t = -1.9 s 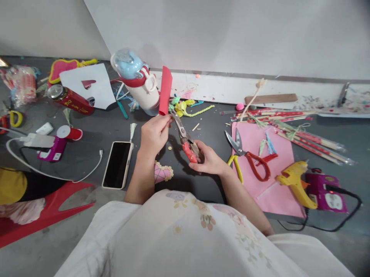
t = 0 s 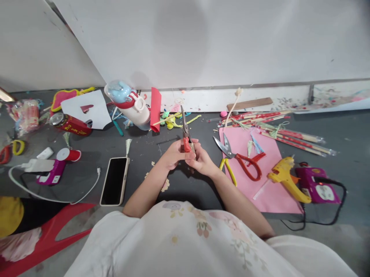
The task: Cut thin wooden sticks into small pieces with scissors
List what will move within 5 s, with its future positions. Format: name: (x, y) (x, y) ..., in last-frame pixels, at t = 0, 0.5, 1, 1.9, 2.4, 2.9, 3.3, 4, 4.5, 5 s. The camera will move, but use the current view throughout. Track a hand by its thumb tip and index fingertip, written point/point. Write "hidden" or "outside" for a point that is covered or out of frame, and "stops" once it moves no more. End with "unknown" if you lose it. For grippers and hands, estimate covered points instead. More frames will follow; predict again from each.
metal snips with worn red handles: (186, 137) (180, 142) (178, 149) (178, 149) (179, 150) (177, 150) (176, 151) (177, 150) (179, 148) (182, 145)
thin wooden stick: (166, 119) (166, 124) (162, 128) (162, 128) (162, 129) (162, 130) (160, 132) (163, 130) stops
left hand: (196, 157)/(198, 141) (163, 132)/(163, 125) (161, 131)/(165, 129) (160, 134)/(165, 131) (159, 134)/(165, 132) (161, 134)/(163, 132) (161, 136)/(164, 135) (161, 136)/(164, 134) (163, 135)/(165, 132) (164, 134)/(166, 133)
right hand: (185, 160)/(187, 150) (182, 163)/(187, 155) (183, 171)/(183, 160) (183, 173)/(182, 157) (184, 172)/(182, 156) (184, 163)/(181, 155) (182, 168)/(181, 156) (182, 169)/(181, 156) (183, 168)/(182, 156) (185, 160)/(186, 155)

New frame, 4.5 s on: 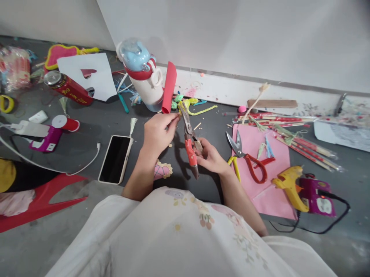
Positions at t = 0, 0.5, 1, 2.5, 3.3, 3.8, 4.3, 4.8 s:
metal snips with worn red handles: (190, 137) (195, 134) (194, 134) (189, 139) (189, 139) (189, 139) (190, 139) (200, 130)
thin wooden stick: (179, 115) (180, 112) (180, 110) (179, 114) (178, 113) (177, 114) (178, 113) (184, 107)
left hand: (177, 119)/(179, 116) (181, 118)/(181, 117) (179, 118)/(183, 112) (179, 120)/(180, 124) (179, 121)/(179, 125) (178, 121)/(179, 124) (178, 121)/(179, 123) (203, 133)/(197, 131)
right hand: (192, 158)/(191, 146) (196, 150)/(197, 145) (196, 152)/(197, 146) (196, 163)/(193, 150) (194, 167)/(193, 150) (190, 165)/(194, 151) (191, 162)/(198, 153) unknown

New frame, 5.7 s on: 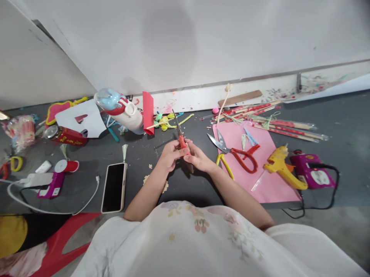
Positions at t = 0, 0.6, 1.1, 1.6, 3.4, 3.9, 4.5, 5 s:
metal snips with worn red handles: (181, 138) (174, 146) (172, 151) (171, 152) (180, 137) (180, 137) (180, 137) (170, 149)
thin wooden stick: (160, 123) (157, 128) (155, 135) (155, 135) (162, 123) (160, 123) (161, 126) (155, 132)
left hand: (189, 150)/(190, 142) (156, 137)/(157, 130) (155, 139)/(158, 139) (154, 140)/(159, 139) (190, 148)/(189, 143) (189, 151)/(190, 140) (167, 136)/(164, 131) (155, 138)/(158, 134)
right hand: (183, 156)/(179, 144) (177, 168)/(184, 157) (180, 174)/(179, 156) (184, 161)/(178, 156) (180, 156)/(183, 151) (180, 157)/(181, 149) (179, 157)/(185, 150) (178, 175)/(178, 158)

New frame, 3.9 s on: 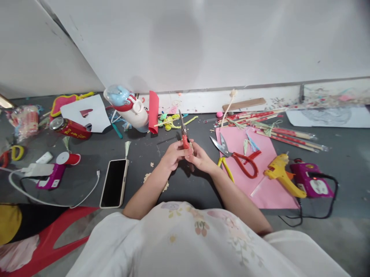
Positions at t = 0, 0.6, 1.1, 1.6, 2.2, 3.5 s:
metal snips with worn red handles: (184, 137) (184, 137) (174, 148) stops
thin wooden stick: (166, 122) (166, 125) (160, 130) stops
left hand: (193, 151)/(194, 141) (173, 135)/(169, 130) (160, 136)/(163, 133) stops
right hand: (184, 156)/(184, 149) (182, 157)/(188, 150) (180, 174)/(181, 158) (180, 177)/(181, 160) (177, 177)/(182, 159) (180, 171)/(184, 159)

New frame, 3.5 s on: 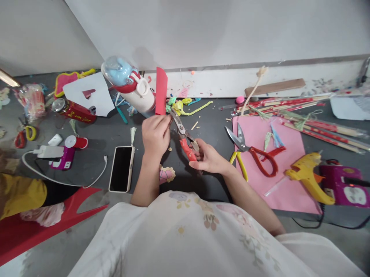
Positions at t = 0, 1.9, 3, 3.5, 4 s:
left hand: (169, 124)/(171, 120) (174, 120)/(175, 116) (170, 120)/(173, 120) (168, 121)/(172, 124) (168, 122)/(171, 128)

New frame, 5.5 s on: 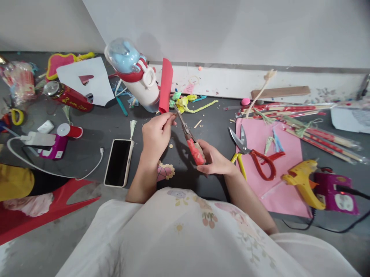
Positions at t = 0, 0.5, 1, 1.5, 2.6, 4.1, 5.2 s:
right hand: (195, 168)/(192, 151) (207, 166)/(193, 153) (191, 166)/(192, 148) stops

